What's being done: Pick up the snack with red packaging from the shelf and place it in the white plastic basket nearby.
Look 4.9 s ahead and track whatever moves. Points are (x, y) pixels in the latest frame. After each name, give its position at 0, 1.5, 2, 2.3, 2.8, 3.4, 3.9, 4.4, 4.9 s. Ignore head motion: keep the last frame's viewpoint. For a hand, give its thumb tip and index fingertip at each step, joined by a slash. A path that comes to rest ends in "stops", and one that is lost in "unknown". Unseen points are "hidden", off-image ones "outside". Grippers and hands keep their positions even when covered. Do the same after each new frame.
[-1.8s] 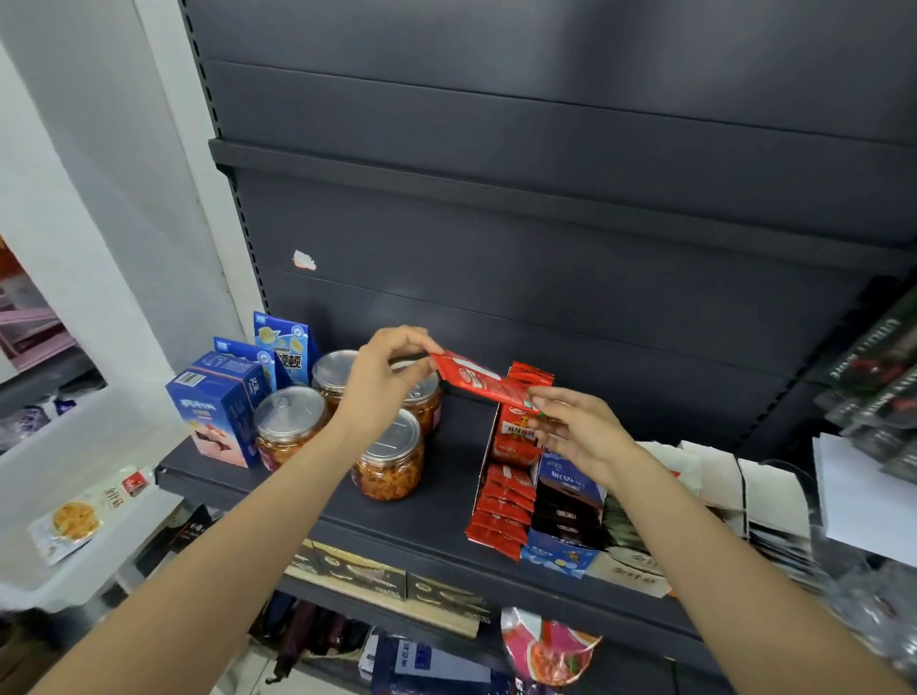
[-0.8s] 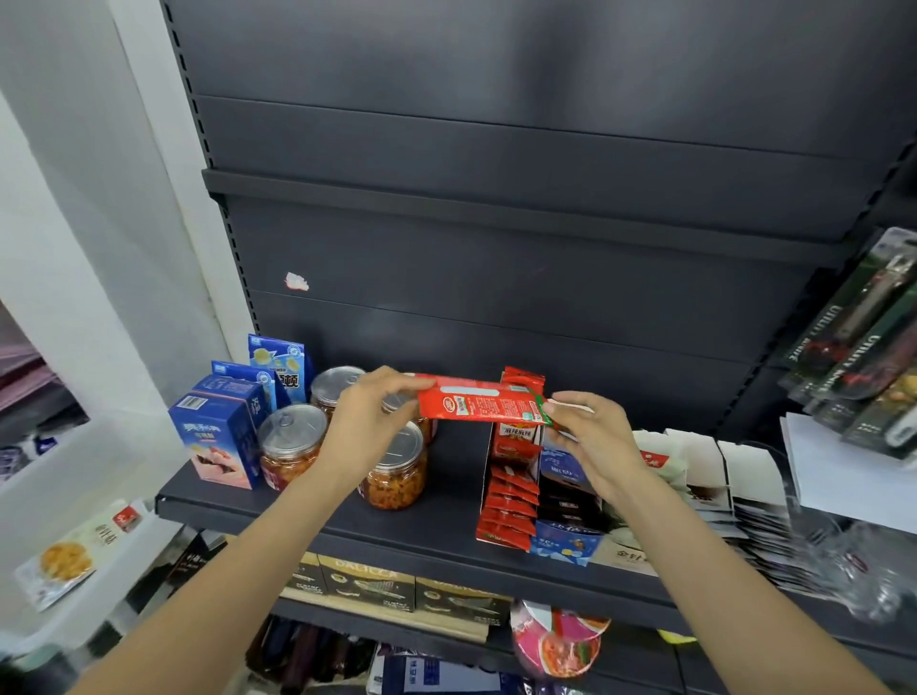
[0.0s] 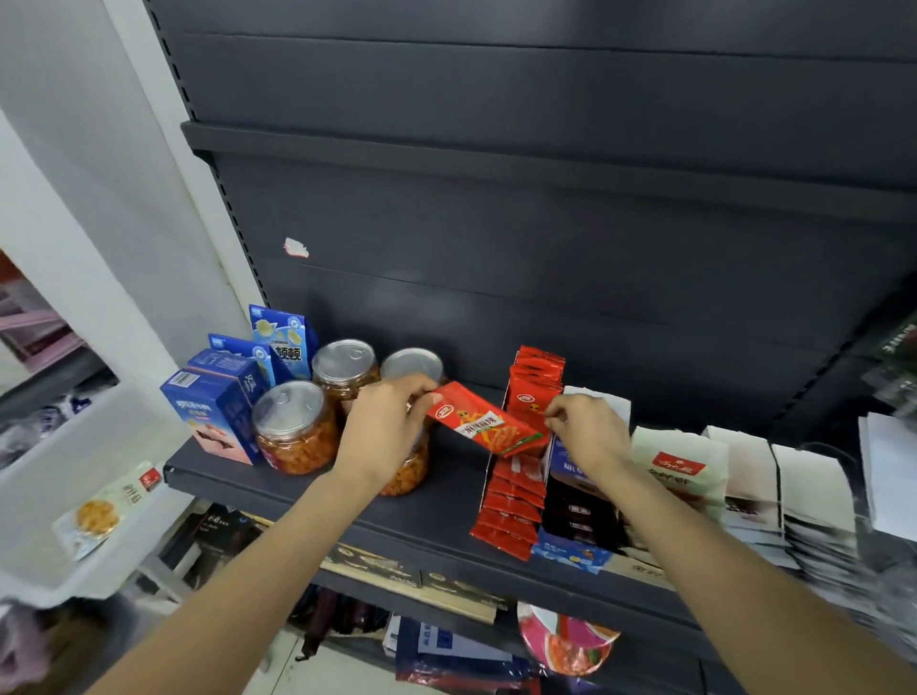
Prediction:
red snack packet: (484, 421) (516, 457) (516, 457) (516, 457) (516, 457) (516, 457) hidden hidden hidden
red snack packet: hidden (539, 391) (517, 381) (515, 380) (510, 388) (537, 390) (543, 426) (520, 446) (519, 453)
left hand: (436, 390)/(437, 386) (501, 436)/(497, 428) (453, 377)/(469, 392) (450, 383)/(451, 369) (449, 397)/(448, 341) (471, 382)/(481, 387) (483, 419)/(490, 403) (494, 424)/(499, 405) (501, 409)/(500, 389)
right hand: (550, 414)/(544, 415) (577, 356)/(576, 363) (576, 359)/(570, 362) (588, 369)/(572, 354) (577, 394)/(575, 364) (593, 389)/(592, 384) (575, 408)/(575, 403) (530, 441)/(528, 434) (540, 392)/(538, 386)

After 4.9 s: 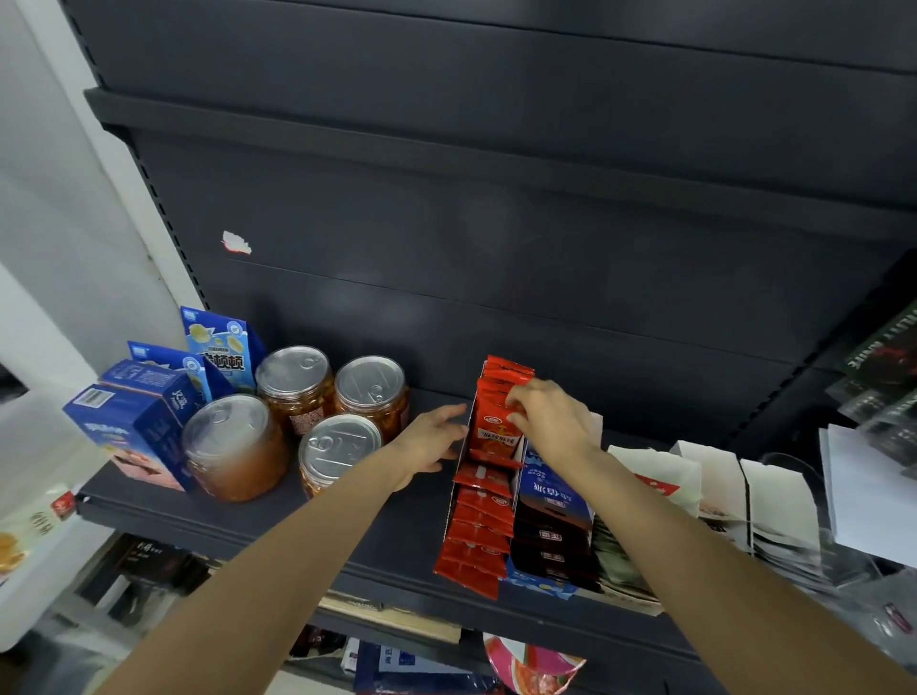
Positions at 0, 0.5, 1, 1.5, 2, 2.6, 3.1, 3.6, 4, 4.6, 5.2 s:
red snack packet: (496, 433) (496, 433) (503, 415) (499, 417) (505, 411) (564, 380) (549, 399) (491, 405) (491, 414) (508, 406) (556, 416)
left hand: (467, 427)/(466, 403) (464, 413)/(471, 394) (482, 390)/(492, 379) (479, 392)/(491, 378) (478, 389)/(488, 376) (477, 425)/(485, 401) (470, 440)/(473, 418) (430, 397)/(446, 399) (419, 426)/(419, 365) (427, 416)/(425, 350) (466, 409)/(462, 417)
right hand: (509, 408)/(506, 400) (513, 404)/(515, 406) (520, 383)/(513, 378) (521, 387)/(524, 390) (538, 382)/(538, 385) (612, 358)/(614, 357) (598, 374)/(602, 376) (562, 410)/(565, 401) (559, 426)/(560, 391) (596, 415)/(584, 379) (616, 391)/(614, 390)

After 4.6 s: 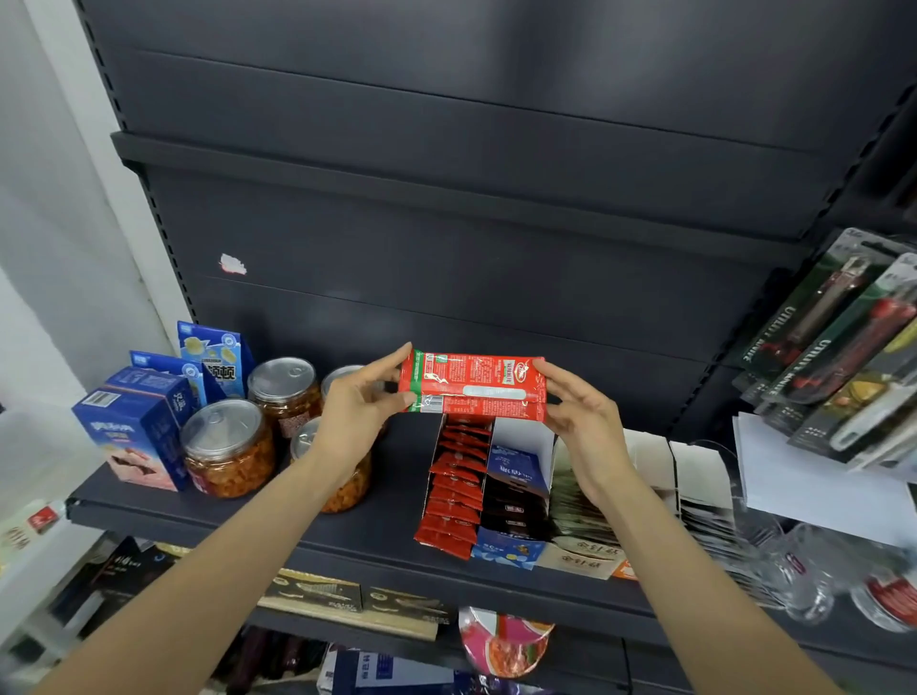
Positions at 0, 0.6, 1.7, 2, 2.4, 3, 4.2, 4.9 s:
red snack packet: (474, 385) (513, 395) (484, 400) (463, 427) (461, 439) hidden hidden hidden
red snack packet: hidden hidden hidden hidden hidden hidden (407, 377) (429, 368)
left hand: (409, 396)/(407, 344) (440, 397)/(437, 406) (453, 390)/(462, 375) (452, 390)/(460, 375) (451, 395)/(457, 393) (457, 395)/(468, 387) (365, 340)/(369, 336) (372, 328)/(378, 321)
right hand: (543, 391)/(534, 363) (559, 373)/(558, 373) (506, 382)/(502, 377) (476, 419)/(467, 412) (475, 406)/(471, 398) (481, 388)/(479, 384) (477, 430)/(472, 416) (469, 384)/(453, 400)

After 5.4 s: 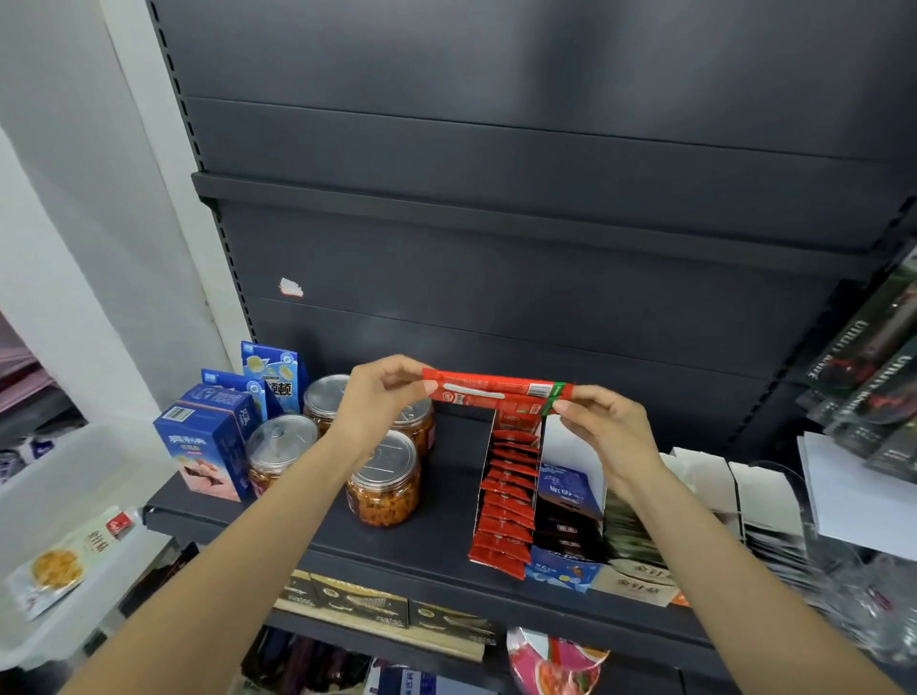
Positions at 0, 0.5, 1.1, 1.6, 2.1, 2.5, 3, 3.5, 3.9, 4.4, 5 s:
red snack packet: (496, 393) (492, 404) (462, 412) (459, 415) (507, 435) (518, 458) hidden hidden hidden hidden hidden
red snack packet: hidden hidden hidden hidden hidden (521, 428) (525, 421) (517, 411) (468, 375) (461, 383) (479, 398)
left hand: (435, 388)/(438, 376) (429, 390)/(426, 365) (415, 389)/(414, 390) (409, 391)/(408, 391) (480, 421)/(482, 421) (518, 452)/(508, 452) (514, 401)/(518, 400) (490, 386)/(494, 388) (422, 355)/(428, 356) (410, 357)/(414, 356) (406, 375)/(414, 362)
right hand: (553, 406)/(557, 393) (554, 409)/(554, 396) (536, 419)/(534, 417) (527, 428)/(517, 408) (535, 404)/(536, 405) (537, 410)/(541, 414) (530, 407)/(529, 405) (526, 405)/(516, 385) (524, 423)/(514, 401) (523, 401)/(514, 408) (540, 410)/(540, 393)

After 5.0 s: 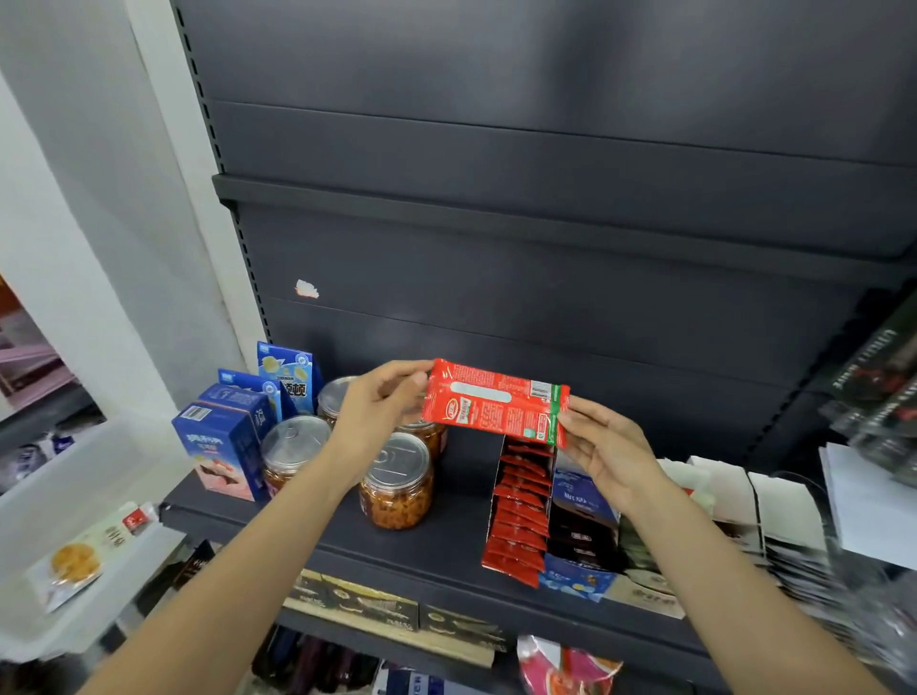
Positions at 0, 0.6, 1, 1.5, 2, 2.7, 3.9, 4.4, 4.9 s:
red snack packet: (496, 403) (489, 408) (500, 413) (474, 409) (502, 406) (519, 407) hidden hidden hidden
red snack packet: hidden hidden hidden hidden hidden hidden (530, 410) (494, 379) (492, 374)
left hand: (423, 378)/(430, 365) (427, 395)/(423, 361) (432, 393)/(449, 377) (428, 385)/(430, 380) (459, 376)/(461, 374) (491, 384)/(498, 378) (514, 381)/(515, 383) (452, 354)/(455, 353) (434, 347)/(434, 347)
right hand: (556, 416)/(557, 399) (555, 408)/(559, 396) (554, 422)/(551, 420) (553, 434)/(553, 408) (544, 407)/(546, 387) (550, 404)/(553, 400) (552, 398)/(546, 397) (551, 426)/(544, 420) (548, 376)/(532, 408)

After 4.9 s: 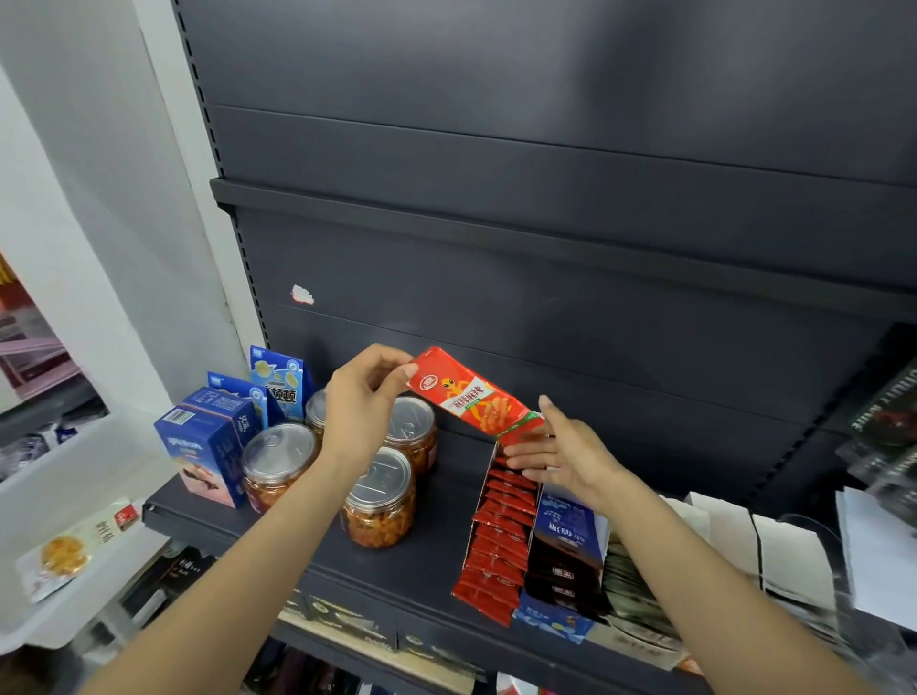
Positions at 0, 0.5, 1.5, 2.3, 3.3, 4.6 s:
red snack packet: (471, 396) (463, 409) (468, 420) (453, 445) (515, 455) hidden
red snack packet: hidden hidden hidden hidden (530, 436) (494, 387)
left hand: (409, 365)/(410, 365) (398, 372)/(401, 369) (402, 421)/(405, 404) (408, 411)/(407, 406) (507, 450)/(506, 445) (452, 367)/(450, 369)
right hand: (533, 401)/(515, 433) (511, 426)/(499, 446) (546, 429)/(544, 414) (539, 449)/(540, 441) (540, 427)/(532, 410) (544, 426)/(532, 414)

